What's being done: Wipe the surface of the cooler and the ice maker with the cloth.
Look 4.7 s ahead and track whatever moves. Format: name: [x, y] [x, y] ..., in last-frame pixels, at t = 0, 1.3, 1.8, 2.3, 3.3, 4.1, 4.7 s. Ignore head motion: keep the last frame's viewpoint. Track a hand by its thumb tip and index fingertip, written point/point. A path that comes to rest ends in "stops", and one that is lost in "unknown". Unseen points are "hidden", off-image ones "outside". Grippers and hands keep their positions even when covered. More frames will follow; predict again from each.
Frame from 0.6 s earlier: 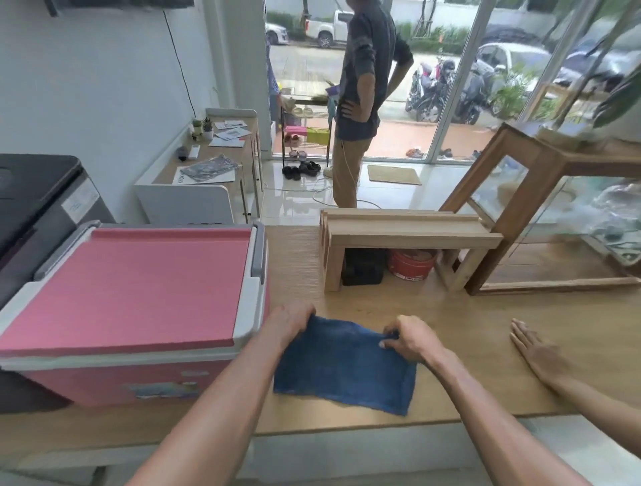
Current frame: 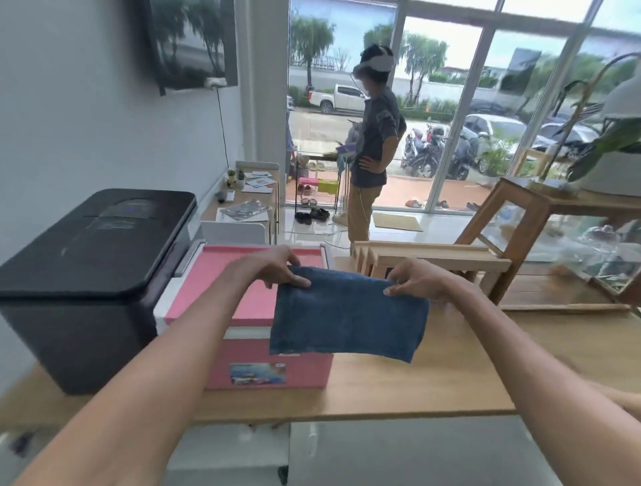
blue cloth: [348, 314] [267, 267] [239, 270] [264, 268] [230, 321] [115, 301] [69, 266]
left hand: [310, 284]/[297, 283] [254, 255]/[244, 237] [228, 258]/[232, 245] [264, 258]/[264, 246] [193, 292]/[196, 282] [22, 270]/[38, 269] [63, 257]/[51, 231]
right hand: [385, 290]/[389, 296] [268, 254]/[283, 237] [246, 258]/[247, 247] [277, 258]/[287, 247] [255, 296]/[265, 284] [154, 260]/[155, 260] [70, 257]/[96, 231]

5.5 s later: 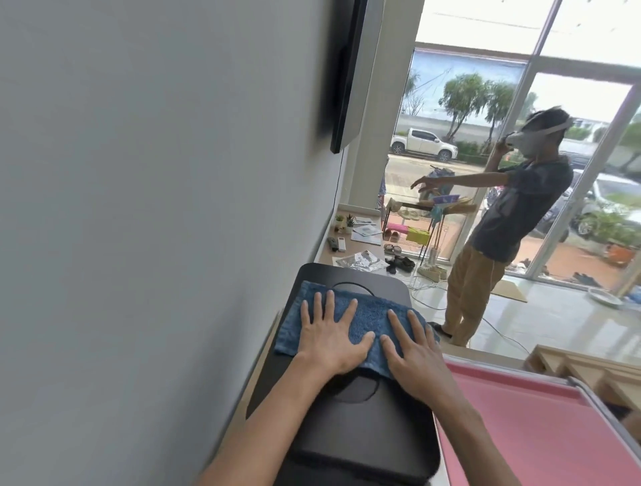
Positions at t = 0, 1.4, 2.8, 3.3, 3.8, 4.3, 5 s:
blue cloth: [358, 330] [336, 368] [396, 437] outside outside outside outside
left hand: [370, 331]/[352, 294] [330, 366]/[319, 326] [308, 378]/[288, 325] [540, 402]/[512, 352] outside outside outside/[632, 393]
right hand: [378, 335]/[388, 310] [345, 359]/[351, 322] [435, 401]/[450, 368] outside outside outside outside

